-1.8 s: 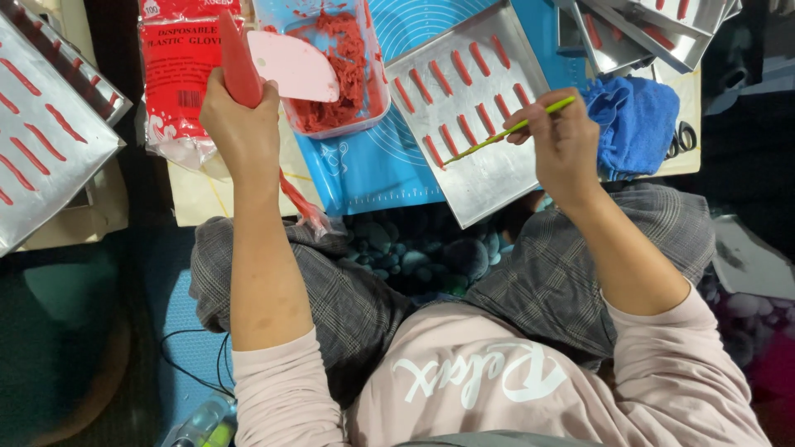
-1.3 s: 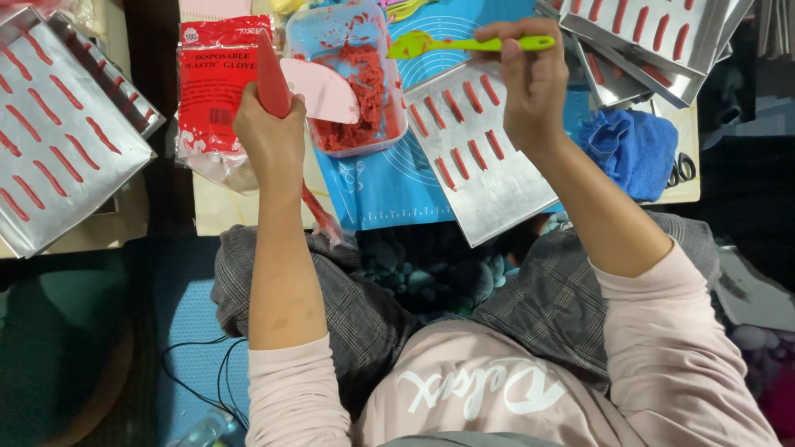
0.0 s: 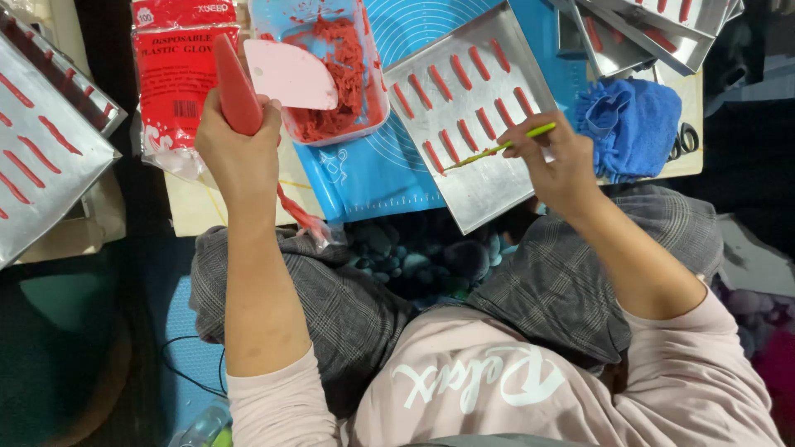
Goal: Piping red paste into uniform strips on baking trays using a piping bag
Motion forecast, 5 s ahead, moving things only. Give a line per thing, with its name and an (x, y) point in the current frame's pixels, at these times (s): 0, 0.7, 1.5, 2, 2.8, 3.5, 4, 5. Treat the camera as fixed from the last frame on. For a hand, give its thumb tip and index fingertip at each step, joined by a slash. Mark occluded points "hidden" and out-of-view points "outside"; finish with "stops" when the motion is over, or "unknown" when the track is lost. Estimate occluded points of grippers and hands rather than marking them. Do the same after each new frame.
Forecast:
lime green spatula: (499, 148) (473, 166) (475, 172) (503, 148) (520, 134) (511, 136) (509, 139) (563, 112)
right hand: (516, 137)/(521, 126) (477, 168)/(486, 157) (482, 174)/(488, 163) (515, 144)/(523, 136) (542, 114)/(540, 118) (524, 120)/(525, 120) (520, 125)/(523, 123) (577, 98)/(587, 95)

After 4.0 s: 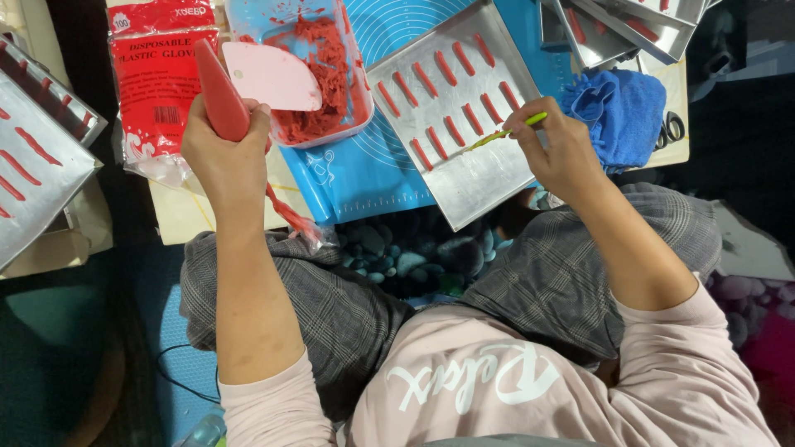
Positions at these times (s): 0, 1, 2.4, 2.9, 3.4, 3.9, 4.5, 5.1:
piping bag of red paste: (227, 117) (230, 120) (231, 122) (233, 123) (231, 121) (236, 122) (238, 126) (240, 128)
lime green spatula: (501, 134) (554, 106) (590, 93) (582, 92) (583, 91) (570, 47) (552, 44) (542, 46)
right hand: (511, 120)/(514, 118) (566, 91)/(576, 88) (626, 68)/(632, 70) (613, 68)/(617, 70) (616, 65)/(620, 66) (603, 20)/(607, 24) (577, 17)/(580, 17) (556, 18)/(564, 16)

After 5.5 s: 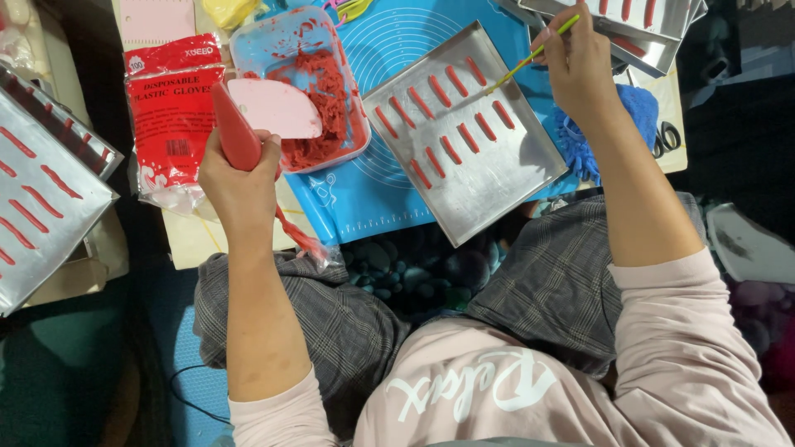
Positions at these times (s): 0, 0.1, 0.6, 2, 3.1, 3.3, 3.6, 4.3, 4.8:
lime green spatula: (533, 55) (537, 53) (525, 55) (552, 49) (420, 90) (470, 63) (511, 77) (465, 100) (469, 92)
right hand: (545, 27)/(551, 25) (553, 25)/(557, 25) (536, 34)/(543, 30) (583, 19)/(586, 24) (441, 101)/(435, 100) (494, 73)/(500, 64) (532, 63)/(539, 61) (478, 88)/(482, 80) (485, 68)/(490, 67)

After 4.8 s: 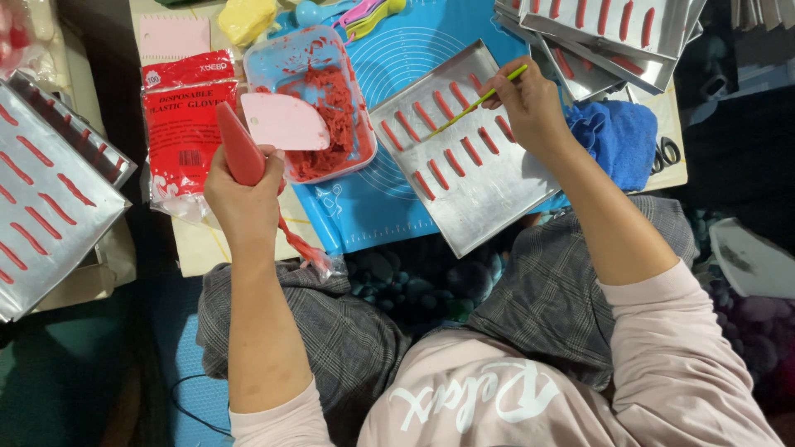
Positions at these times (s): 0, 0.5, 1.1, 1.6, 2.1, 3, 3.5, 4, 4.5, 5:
lime green spatula: (477, 103) (507, 83) (497, 88) (495, 88) (430, 79) (428, 71) (440, 120) (431, 126) (414, 136) (448, 116)
right hand: (493, 80)/(498, 79) (530, 58)/(534, 60) (506, 69)/(512, 68) (502, 66)/(508, 62) (469, 86)/(466, 76) (452, 78)/(452, 72) (446, 111)/(448, 106) (437, 115)/(438, 112) (414, 127)/(417, 121) (454, 104)/(458, 99)

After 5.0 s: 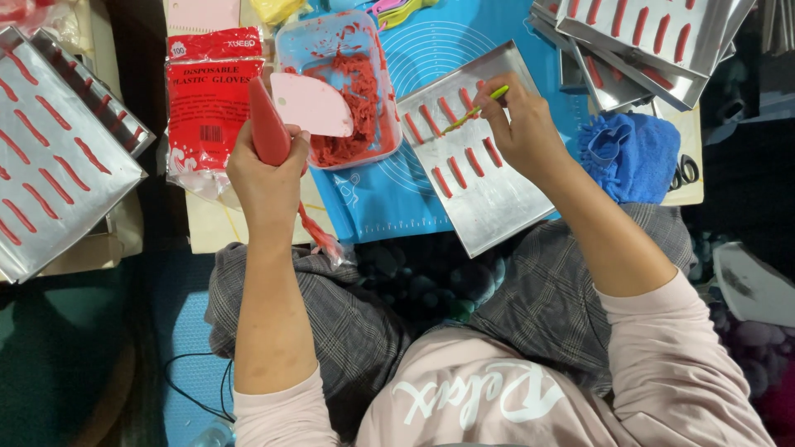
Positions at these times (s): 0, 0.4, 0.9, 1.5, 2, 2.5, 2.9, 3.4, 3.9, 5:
lime green spatula: (472, 113) (467, 115) (461, 120) (493, 104) (484, 108) (483, 74) (424, 116) (515, 82) (550, 94) (600, 128)
right hand: (479, 101)/(484, 96) (472, 106)/(477, 100) (463, 106)/(469, 102) (499, 89)/(504, 85) (487, 96)/(493, 92) (509, 96)/(509, 87) (443, 145)/(437, 138) (537, 92)/(539, 88) (573, 79)/(581, 76) (623, 107)/(629, 109)

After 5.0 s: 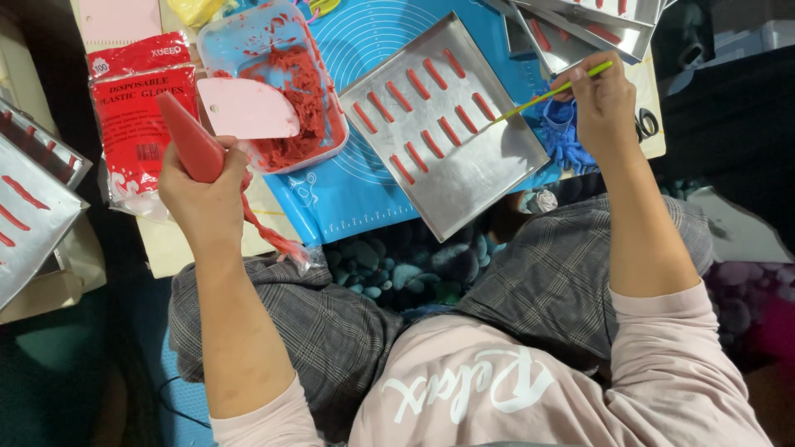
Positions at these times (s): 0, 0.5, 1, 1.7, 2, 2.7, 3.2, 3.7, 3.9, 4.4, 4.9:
piping bag of red paste: (201, 158) (204, 157) (202, 156) (201, 156) (197, 157) (188, 157) (190, 150) (190, 149) (193, 146) (208, 150) (329, 139)
lime green spatula: (551, 94) (541, 101) (524, 110) (509, 119) (503, 121) (494, 76) (334, 50) (316, 58) stops
metal baking tray with two rows of red strips: (443, 127) (443, 127) (443, 127) (443, 127) (443, 127) (443, 127) (443, 127) (440, 125) (444, 124) (427, 92) (411, 79)
left hand: (242, 150)/(215, 138) (244, 148)/(219, 139) (242, 149)/(219, 137) (242, 149)/(215, 137) (241, 147)/(213, 137) (227, 147)/(204, 138) (230, 140)/(214, 136) (232, 136)/(213, 134) (236, 136)/(214, 132) (251, 140)/(229, 136) (368, 140)/(347, 129)
right hand: (575, 69)/(580, 71) (561, 77)/(567, 76) (540, 91)/(547, 88) (522, 103)/(529, 97) (516, 106)/(521, 100) (551, 48)/(543, 47) (367, 26)/(358, 26) (501, 87)/(505, 86) (525, 110)/(531, 118) (502, 80)/(511, 91) (473, 110)/(472, 107)

